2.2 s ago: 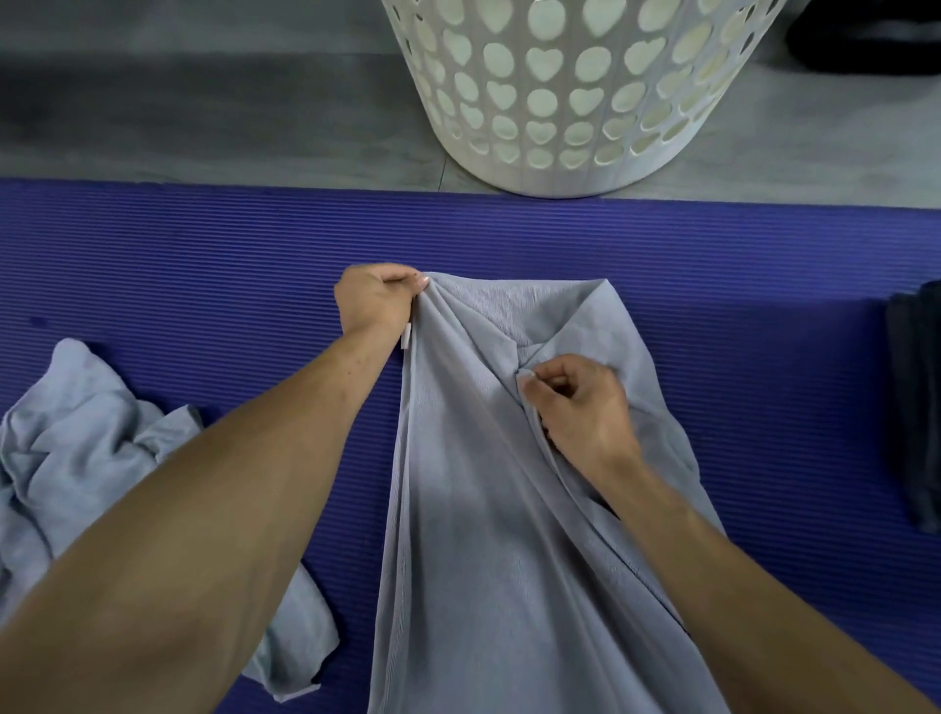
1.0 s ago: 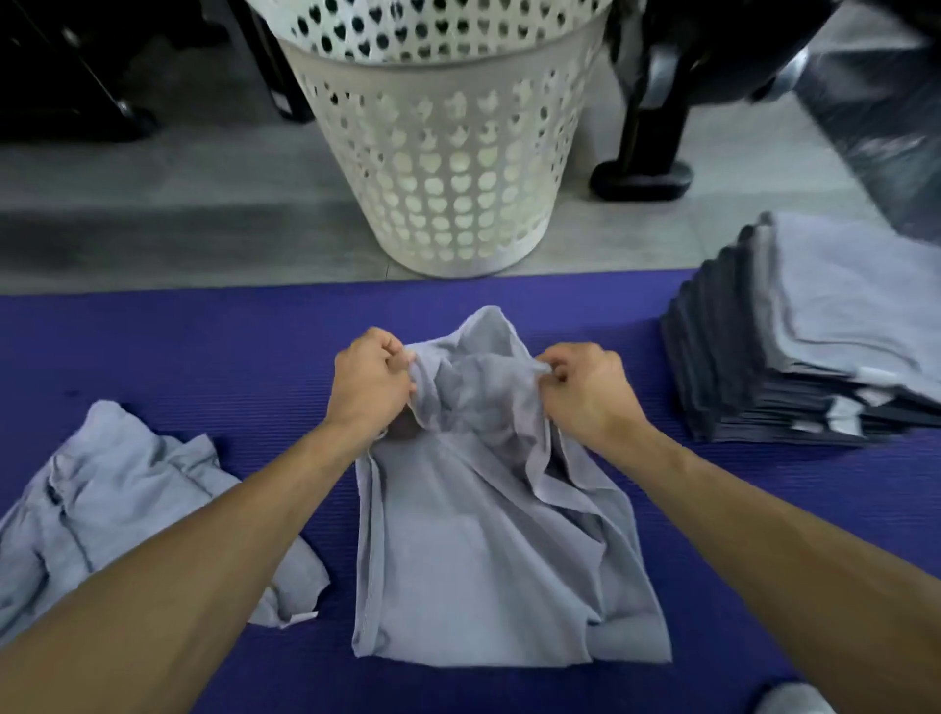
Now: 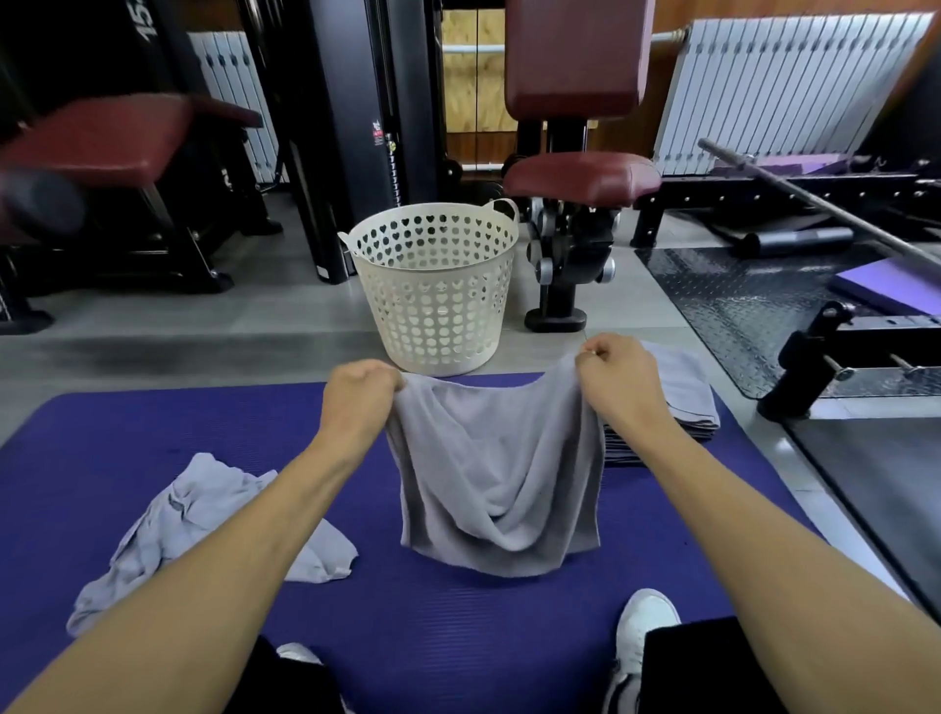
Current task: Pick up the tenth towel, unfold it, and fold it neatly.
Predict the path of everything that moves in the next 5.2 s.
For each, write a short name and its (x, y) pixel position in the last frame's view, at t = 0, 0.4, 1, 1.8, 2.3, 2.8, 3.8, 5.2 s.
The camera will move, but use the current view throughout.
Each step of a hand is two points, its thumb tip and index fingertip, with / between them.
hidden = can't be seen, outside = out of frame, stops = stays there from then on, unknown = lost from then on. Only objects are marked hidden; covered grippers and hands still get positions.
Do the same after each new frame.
light gray towel: (497, 471) (502, 443) (470, 511) (473, 588) (488, 589) (491, 581) (457, 586) (464, 602)
left hand: (395, 383)/(394, 398) (398, 348)/(407, 351) (359, 497)/(363, 507) (397, 560)/(398, 565) (479, 540)/(492, 523) (474, 541)/(491, 527) (378, 514)/(382, 513) (370, 510)/(374, 505)
right hand: (595, 362)/(593, 371) (584, 336)/(574, 346) (588, 475)/(581, 488) (546, 546)/(540, 554) (558, 509)/(559, 506) (575, 506)/(578, 506) (450, 541)/(451, 527) (437, 552)/(444, 537)

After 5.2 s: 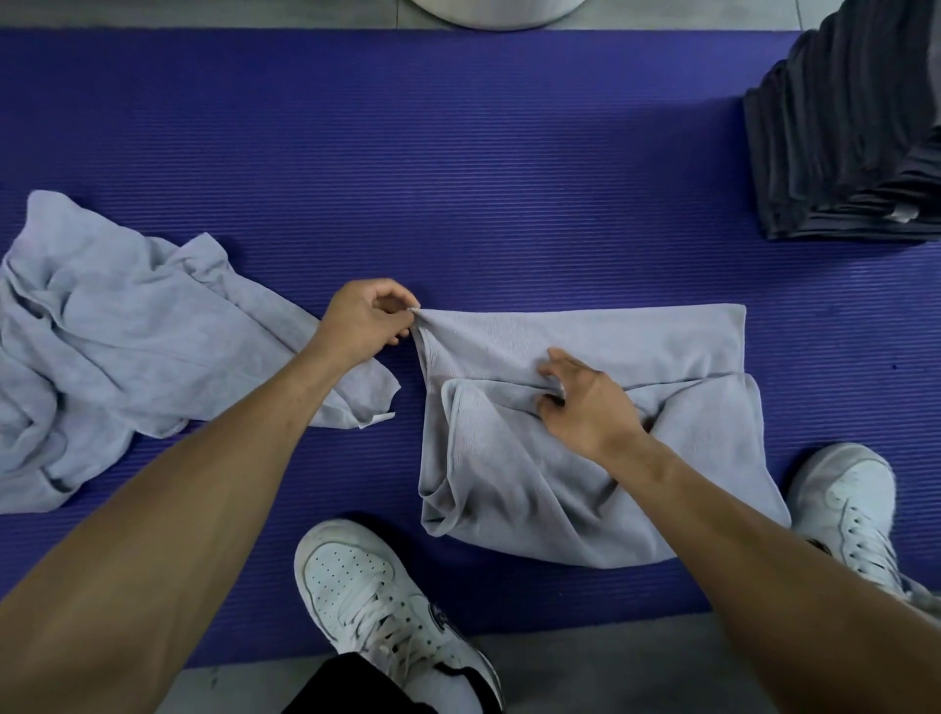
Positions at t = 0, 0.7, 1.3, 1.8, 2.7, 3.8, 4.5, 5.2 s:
light gray towel: (588, 471) (617, 445) (663, 466) (735, 474) (672, 429) (675, 429) (778, 552) outside
left hand: (410, 318)/(417, 312) (571, 389)/(585, 394) (732, 393)/(725, 380) (811, 398)/(826, 398) (741, 307)/(739, 313) (747, 282)/(731, 292) (899, 363)/(869, 390) unknown
right hand: (536, 392)/(537, 360) (742, 414)/(728, 402) (754, 393)/(747, 392) (816, 396)/(801, 392) (806, 416)/(748, 428) (816, 439)/(760, 457) (902, 532)/(895, 532) unknown

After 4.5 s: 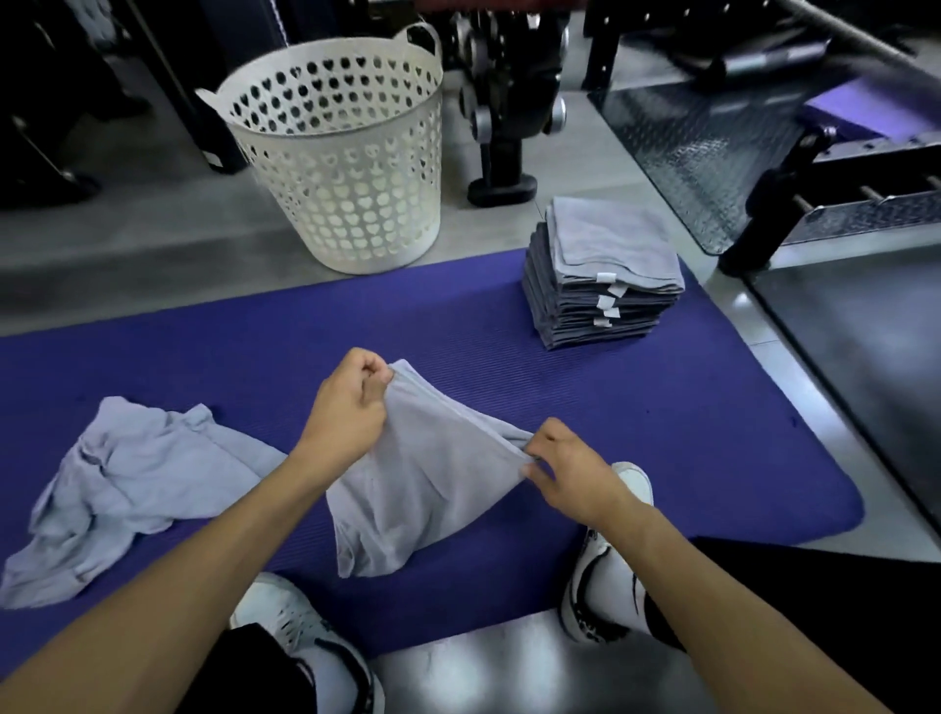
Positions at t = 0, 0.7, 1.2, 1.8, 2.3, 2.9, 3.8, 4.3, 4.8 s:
light gray towel: (419, 464) (476, 414) (457, 460) (477, 451) (448, 262) (476, 511) (472, 491) (472, 496) (473, 482)
left hand: (383, 365)/(388, 377) (336, 330)/(351, 336) (319, 342)/(328, 360) (355, 347)/(362, 360) (326, 182)/(333, 195) (390, 478)/(390, 493) (418, 432)/(415, 430) (439, 453)/(430, 441) (432, 441)/(428, 444)
right hand: (525, 465)/(529, 469) (572, 308)/(585, 335) (570, 345)/(566, 351) (571, 320)/(570, 329) (559, 160)/(556, 167) (565, 471)/(569, 480) (517, 435)/(522, 428) (508, 438)/(523, 440) (518, 435)/(518, 435)

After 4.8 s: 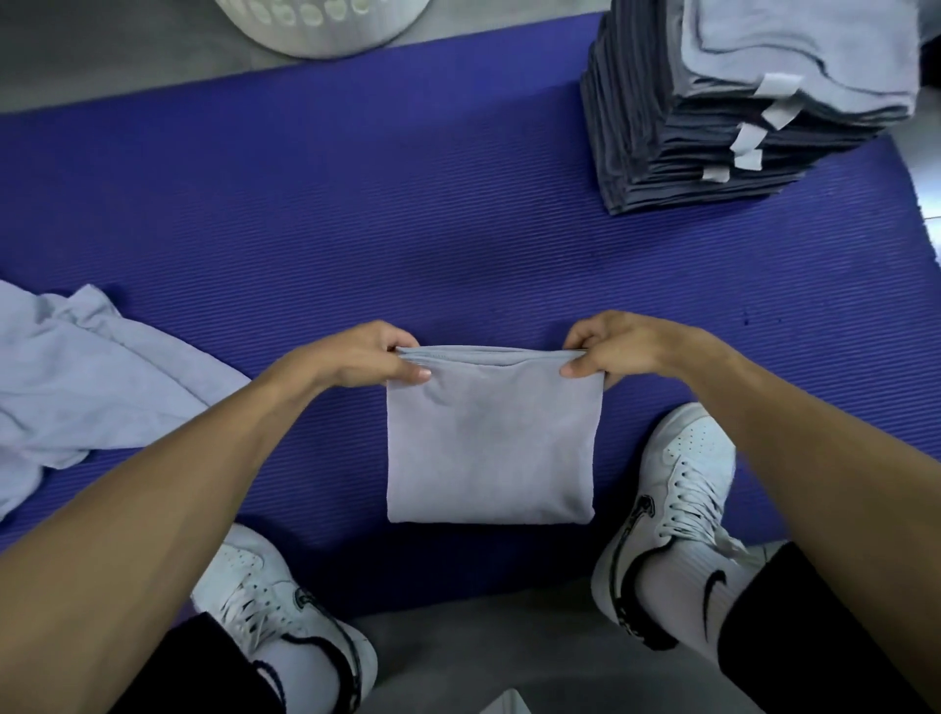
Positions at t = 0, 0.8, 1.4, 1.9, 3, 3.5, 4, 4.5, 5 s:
light gray towel: (491, 437) (761, 103) (753, 14) outside (752, 1) (756, 3) outside stops
left hand: (431, 374)/(425, 376) outside (700, 64)/(721, 39) (801, 20)/(771, 20) (739, 74)/(755, 41) (725, 91)/(744, 48) (649, 152)/(661, 139) (141, 425)/(158, 425) (203, 440)/(216, 403)
right hand: (562, 372)/(562, 369) outside (921, 78)/outside (935, 77)/outside outside outside (832, 178)/(842, 176) (254, 414)/(261, 404) (232, 441)/(234, 435)

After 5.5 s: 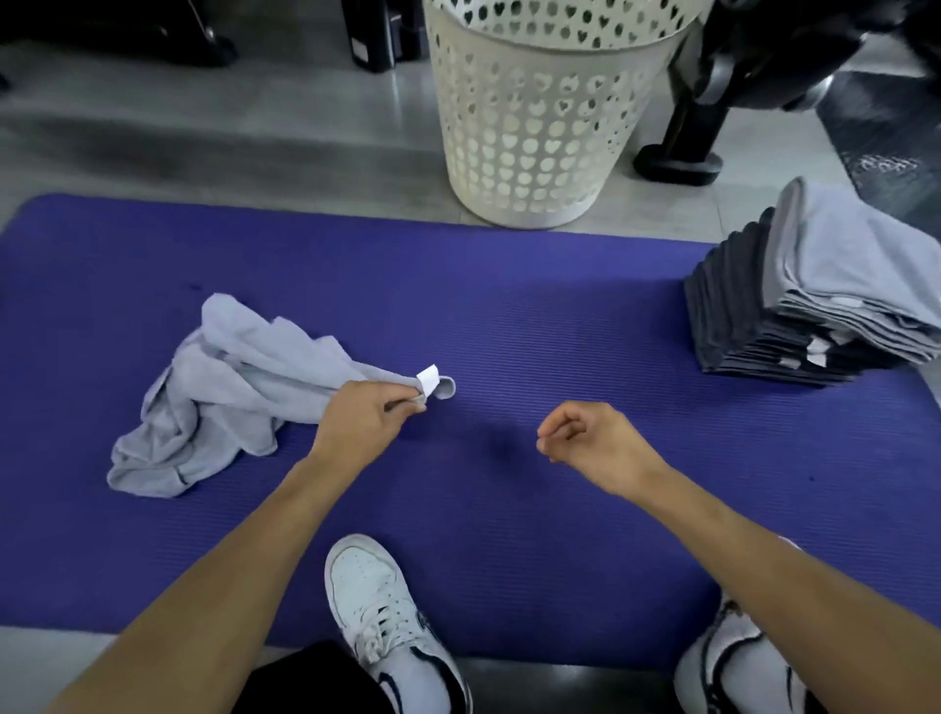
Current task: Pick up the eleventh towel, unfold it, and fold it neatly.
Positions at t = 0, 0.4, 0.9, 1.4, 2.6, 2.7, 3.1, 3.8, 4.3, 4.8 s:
light gray towel: (235, 386) (418, 445) (520, 440) (468, 431) (524, 410) (524, 416) (544, 428) (572, 426) (616, 408) (542, 393)
left hand: (419, 402)/(419, 400) (625, 367)/(663, 382) (719, 402)/(731, 393) (849, 395)/(842, 410) (718, 408)/(687, 397) (817, 421)/(734, 399) (812, 467)/(769, 447) (800, 333)/(757, 318) (820, 370)/(827, 367) (745, 281)/(703, 290)
right hand: (537, 443)/(541, 440) (652, 412)/(647, 352) outside (859, 416)/(833, 329) (880, 373)/(866, 360) (822, 418)/(801, 334) (902, 367)/(892, 382) (792, 419)/(816, 419) (877, 337)/(881, 347) (777, 371)/(791, 394)

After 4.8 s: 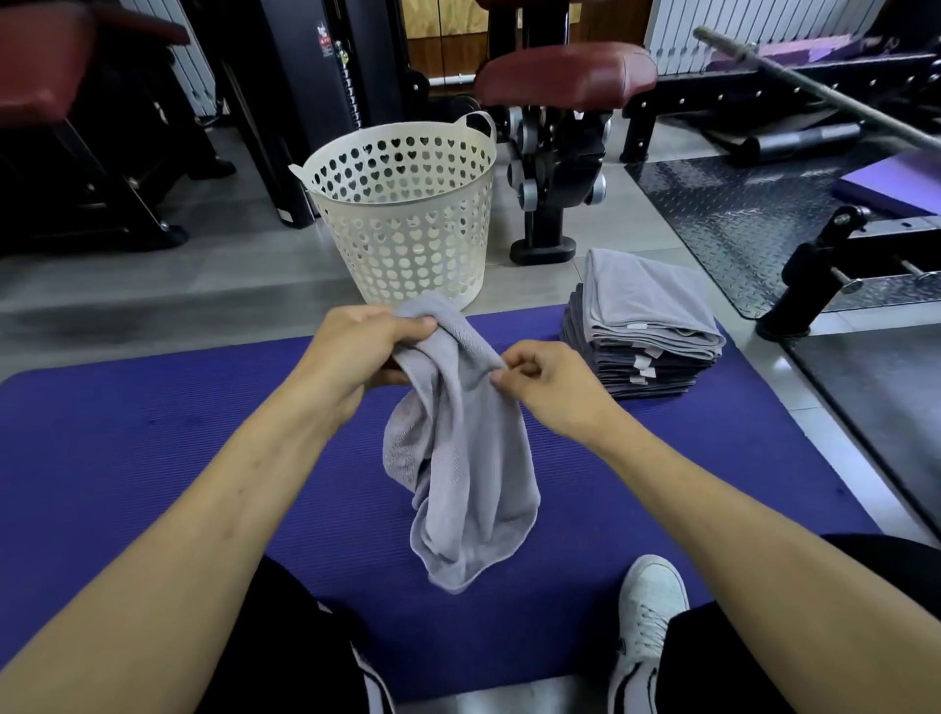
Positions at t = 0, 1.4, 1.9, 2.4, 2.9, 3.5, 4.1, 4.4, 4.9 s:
light gray towel: (463, 449) (466, 459) (491, 483) (453, 463) (442, 477) (468, 466) (537, 445) (536, 439) (493, 464)
left hand: (430, 326)/(424, 336) (437, 358)/(436, 337) (519, 424)/(509, 405) (447, 332)/(448, 336) (442, 343)/(443, 346) (451, 365)/(447, 373) (566, 473)/(533, 440) (555, 442)/(545, 457) (495, 391)/(496, 407)
right hand: (494, 374)/(500, 386) (530, 376)/(535, 386) (534, 342)/(539, 346) (478, 386)/(484, 348) (444, 404)/(464, 392) (534, 339)/(534, 354) (604, 328)/(604, 344) (606, 336)/(607, 349) (584, 345)/(582, 346)

